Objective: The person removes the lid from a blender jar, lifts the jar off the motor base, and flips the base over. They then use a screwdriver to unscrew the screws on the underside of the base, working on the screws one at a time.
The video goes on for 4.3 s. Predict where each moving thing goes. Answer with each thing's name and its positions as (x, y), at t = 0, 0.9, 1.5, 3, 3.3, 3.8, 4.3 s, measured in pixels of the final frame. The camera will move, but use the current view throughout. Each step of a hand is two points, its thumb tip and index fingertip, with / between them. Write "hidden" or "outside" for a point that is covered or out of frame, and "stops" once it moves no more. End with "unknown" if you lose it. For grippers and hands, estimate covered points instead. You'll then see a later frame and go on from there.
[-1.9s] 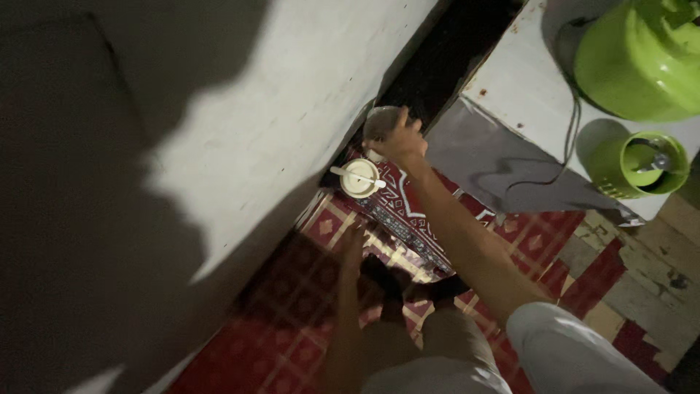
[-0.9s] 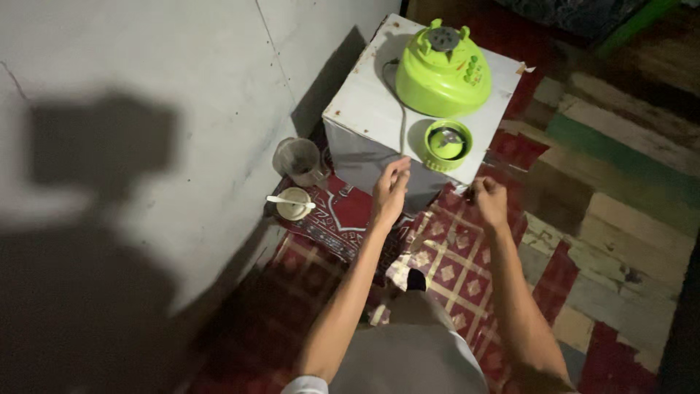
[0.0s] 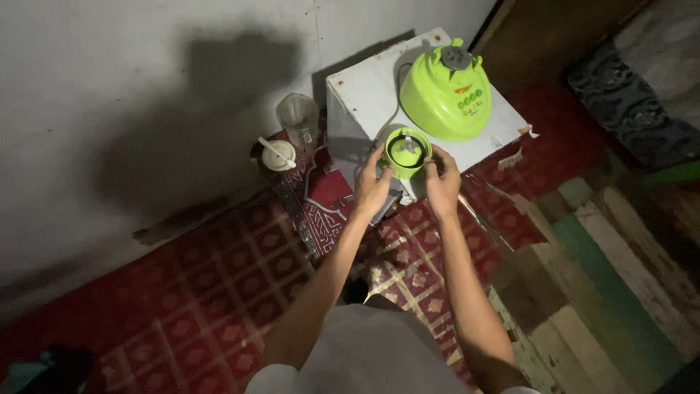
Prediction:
green blender blade assembly: (407, 152) (333, 181) (328, 185) (320, 165) stops
green blender motor base: (446, 93) (446, 93) (446, 93) (446, 93) (446, 93) (438, 92) (426, 91)
left hand: (394, 162)/(384, 139) (356, 205)/(333, 177) (362, 222)/(355, 201) (372, 150)/(379, 134) (386, 129)/(388, 113) (396, 147)/(389, 128) (365, 163)/(356, 142)
right hand: (429, 156)/(432, 140) (365, 205)/(375, 185) (352, 216)/(352, 201) (398, 178)/(391, 165) (432, 146)/(423, 133) (440, 102)/(463, 77) (421, 96)/(430, 84)

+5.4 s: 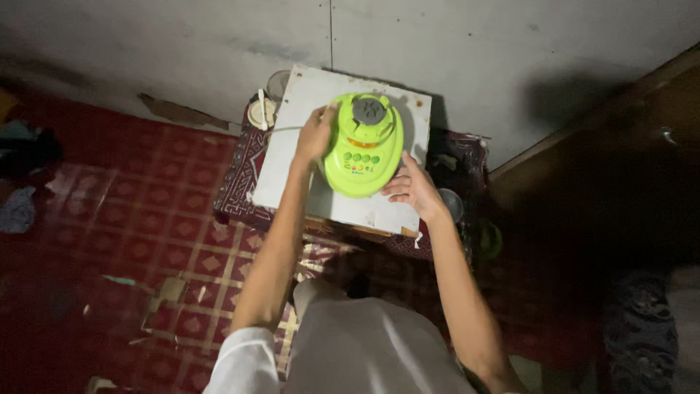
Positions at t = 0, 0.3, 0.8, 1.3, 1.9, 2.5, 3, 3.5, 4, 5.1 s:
green blender motor base: (363, 143) (359, 140) (363, 94) (373, 133) (360, 131) (358, 145) (360, 149) (367, 153) (367, 154) (354, 155)
left hand: (333, 104)/(329, 109) (325, 98)/(313, 117) (333, 98)/(304, 56) (356, 186)/(337, 125) (354, 200)/(365, 165) (349, 210)/(360, 206) (350, 215)/(348, 181) (293, 150)/(301, 147) (382, 37)/(404, 4) (328, 138)/(331, 118)
right hand: (403, 149)/(386, 173) (375, 153)/(372, 164) (379, 152)/(377, 126) (404, 141)/(402, 110) (432, 137)/(409, 118) (421, 170)/(410, 135) (424, 168)/(416, 149) (422, 171)/(417, 150) (420, 166)/(413, 147) (445, 177)/(440, 168)

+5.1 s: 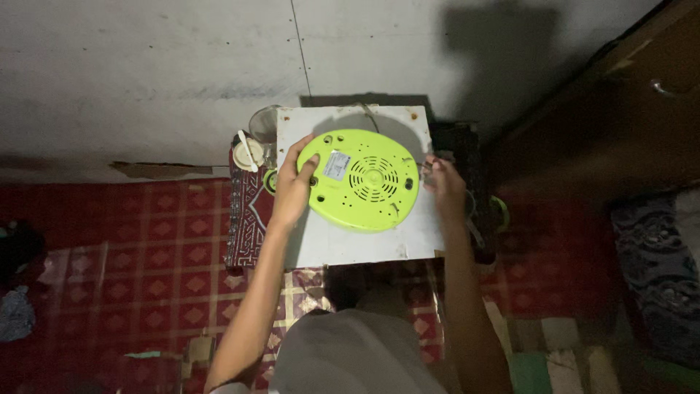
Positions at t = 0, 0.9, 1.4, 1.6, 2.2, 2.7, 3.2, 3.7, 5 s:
black-handled screwdriver: hidden hidden hidden hidden (375, 234) (377, 232) (396, 243) (413, 212) (427, 209)
left hand: (315, 159)/(312, 137) (286, 193)/(287, 173) (451, 268)/(467, 260) (451, 271)/(465, 259) (390, 247)/(373, 236) (387, 240)/(368, 224) (395, 243)/(389, 252) (407, 234)/(403, 225) (416, 201)/(416, 202)
right hand: (437, 164)/(429, 157) (436, 195)/(437, 184) (466, 222)/(462, 211) (463, 233)/(458, 224) (405, 247)/(401, 240) (399, 243)/(395, 236) (396, 236)/(393, 232) (419, 205)/(409, 201) (429, 219)/(436, 201)

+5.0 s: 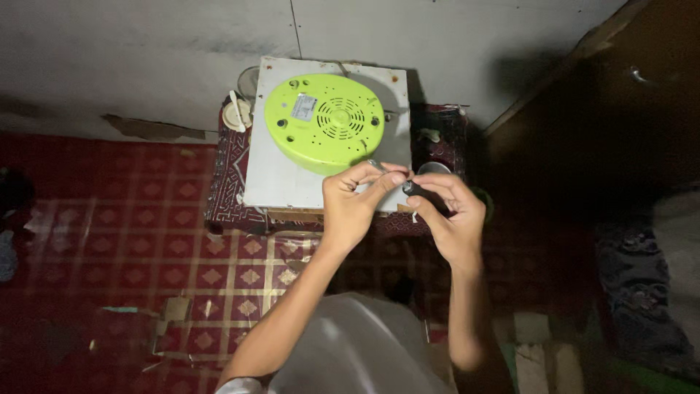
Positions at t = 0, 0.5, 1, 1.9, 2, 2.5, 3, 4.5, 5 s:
green blender motor base: (325, 121) (325, 121) (325, 121) (343, 143) (342, 147) (339, 162) (330, 162) (323, 162) (322, 165)
black-handled screwdriver: (409, 187) (409, 199) (395, 196) (441, 171) (439, 172) (458, 186) (423, 176) (407, 166) (399, 163)
left hand: (399, 177)/(399, 179) (400, 196)/(402, 193) (371, 195)/(373, 188) (323, 167)/(317, 142) (324, 176)/(316, 144) (318, 192)/(310, 167) (304, 195)/(276, 145) (373, 174)/(380, 133) (372, 172)/(376, 132)
right hand: (412, 198)/(420, 181) (406, 210)/(416, 195) (404, 206)/(412, 189) (471, 177)/(461, 173) (470, 180)/(460, 176) (460, 188)/(481, 183) (418, 180)/(440, 168) (404, 166)/(417, 163) (394, 170)/(413, 167)

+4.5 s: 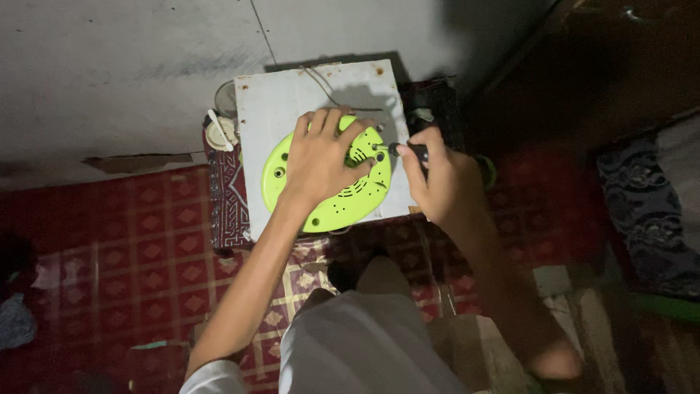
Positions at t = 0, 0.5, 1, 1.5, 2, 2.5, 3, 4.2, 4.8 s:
black-handled screwdriver: (405, 151) (395, 149) (384, 138) (395, 148) (395, 147) (390, 149) (393, 135) (392, 136) (392, 127)
right hand: (402, 152)/(414, 146) (392, 157)/(410, 150) (389, 163)/(384, 151) (390, 147)/(417, 152) (393, 155)/(409, 143) (392, 157)/(400, 141) (390, 142)/(393, 132) (399, 141)/(420, 135) (399, 134)/(397, 112)

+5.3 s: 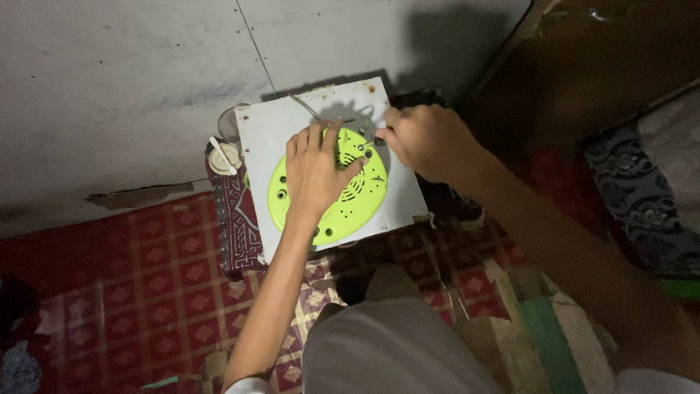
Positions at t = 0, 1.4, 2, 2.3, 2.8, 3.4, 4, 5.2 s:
green blender motor base: (327, 187) (330, 185) (330, 179) (324, 172) (339, 164) (358, 174) (364, 174) (356, 169)
black-handled screwdriver: (381, 139) (385, 135) (416, 120) (396, 146) (406, 149) (400, 145) (395, 154) (345, 175)
left hand: (363, 163)/(336, 120) (368, 161)/(340, 120) (361, 152)/(340, 118) (351, 145)/(329, 112) (318, 189)/(287, 165) (326, 192)/(306, 153) (338, 182)/(324, 159) (328, 184)/(324, 154)
right hand: (382, 137)/(393, 126) (377, 132)/(386, 125) (410, 116)/(418, 106) (398, 136)/(398, 134) (421, 125)/(414, 130) (410, 152)/(404, 141) (409, 159)/(399, 148) (337, 173)/(338, 165)

